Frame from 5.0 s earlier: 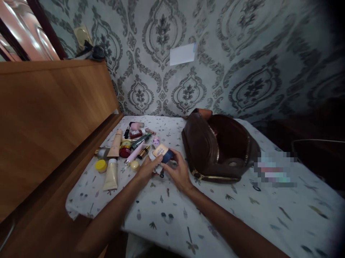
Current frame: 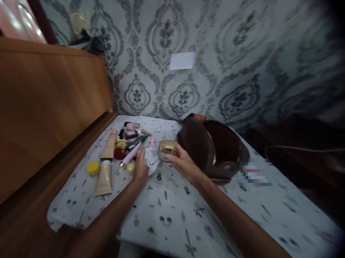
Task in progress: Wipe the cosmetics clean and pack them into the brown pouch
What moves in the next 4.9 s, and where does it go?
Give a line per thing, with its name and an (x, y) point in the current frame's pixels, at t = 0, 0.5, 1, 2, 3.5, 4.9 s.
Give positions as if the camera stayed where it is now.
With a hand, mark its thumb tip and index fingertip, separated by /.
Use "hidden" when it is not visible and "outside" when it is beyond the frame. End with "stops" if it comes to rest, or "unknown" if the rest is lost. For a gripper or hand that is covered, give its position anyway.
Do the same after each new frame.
white wipe: (151, 162) (175, 159) (157, 159) (168, 164) (172, 173) hidden
gold-lidded frosted jar: (168, 150) (167, 161) (166, 170) (176, 166) stops
left hand: (145, 147)/(151, 149) (174, 170)/(172, 158) (161, 156)/(160, 166) (169, 170)/(170, 167) (173, 168)/(171, 158) unknown
right hand: (165, 155)/(164, 143) (164, 173)/(165, 163) (160, 179)/(165, 160) (168, 169)/(172, 156) (180, 161)/(168, 158) (181, 160)/(176, 160)

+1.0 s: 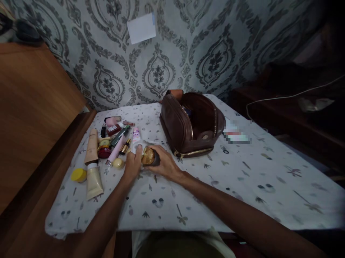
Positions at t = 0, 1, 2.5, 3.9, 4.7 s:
white wipe: (138, 149) (147, 151) (154, 159) hidden (136, 150)
gold-lidded frosted jar: (149, 157) (158, 150) (154, 149) (154, 151) (151, 154)
left hand: (140, 145)/(143, 155) (148, 157)/(150, 153) (153, 154)/(151, 144) unknown
right hand: (145, 167)/(146, 148) (150, 156)/(153, 142) (157, 146)/(147, 145) (160, 144)/(155, 145) (158, 146)/(152, 146)

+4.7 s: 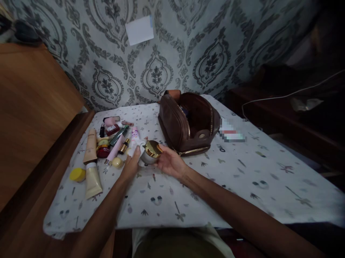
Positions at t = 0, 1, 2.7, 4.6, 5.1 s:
white wipe: (135, 149) (135, 149) (135, 158) hidden hidden
gold-lidded frosted jar: (150, 153) (149, 155) (140, 158) (178, 100) (179, 102)
left hand: (143, 149)/(144, 142) (141, 146)/(144, 142) (135, 145)/(142, 148) unknown
right hand: (156, 145)/(150, 145) (143, 166)/(146, 149) (149, 165)/(144, 151) (180, 101)/(176, 98) (185, 86)/(180, 86)

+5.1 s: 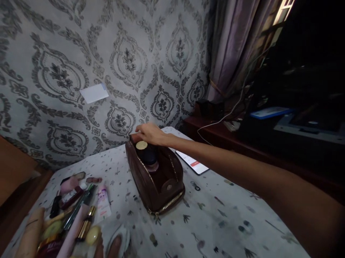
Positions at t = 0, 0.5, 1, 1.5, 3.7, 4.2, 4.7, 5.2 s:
white wipe: hidden (113, 238) (110, 236) (74, 221) (103, 228) (109, 243) (120, 231) (115, 235)
pink jar: (69, 185) (69, 185) (69, 185) (69, 185) (120, 227) (122, 216) (132, 223) (132, 209)
right hand: (140, 135)/(136, 134) (139, 174)/(133, 174) outside (107, 252)/(102, 251) (108, 257)/(108, 231) (114, 244)/(117, 207) (119, 237)/(124, 216) (130, 204)/(121, 214)

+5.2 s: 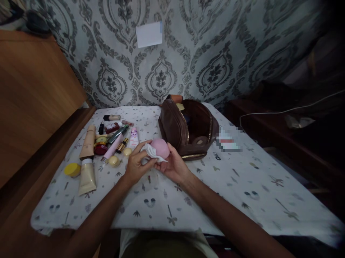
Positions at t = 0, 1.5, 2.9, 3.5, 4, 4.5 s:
white wipe: (153, 153) (143, 155) (159, 165) (159, 165) hidden hidden
pink jar: (160, 149) (156, 147) (185, 111) stops
left hand: (156, 158)/(155, 157) (153, 156)/(146, 160) (161, 163)/(153, 170) (162, 162)/(155, 170) (150, 163)/(148, 161) unknown
right hand: (165, 142)/(156, 146) (155, 157)/(159, 138) (184, 115)/(187, 108) (187, 110)/(189, 103) (145, 168)/(145, 153) (150, 159)/(147, 147)

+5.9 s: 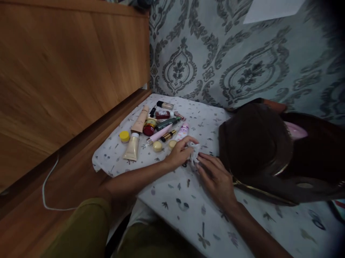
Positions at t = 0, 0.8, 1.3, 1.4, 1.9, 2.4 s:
white wipe: (194, 154) hidden hidden hidden hidden (186, 167)
large peach cosmetic tube: (141, 120) (142, 116) (140, 116) (143, 118) (171, 138) (194, 164)
left hand: (194, 150)/(197, 147) (147, 119)/(137, 117) (143, 118)/(137, 121) unknown
right hand: (197, 166)/(193, 158) (198, 166)/(192, 165) (198, 166)/(192, 165) (198, 167)/(192, 166) (196, 161)/(188, 151) (204, 158)/(187, 153)

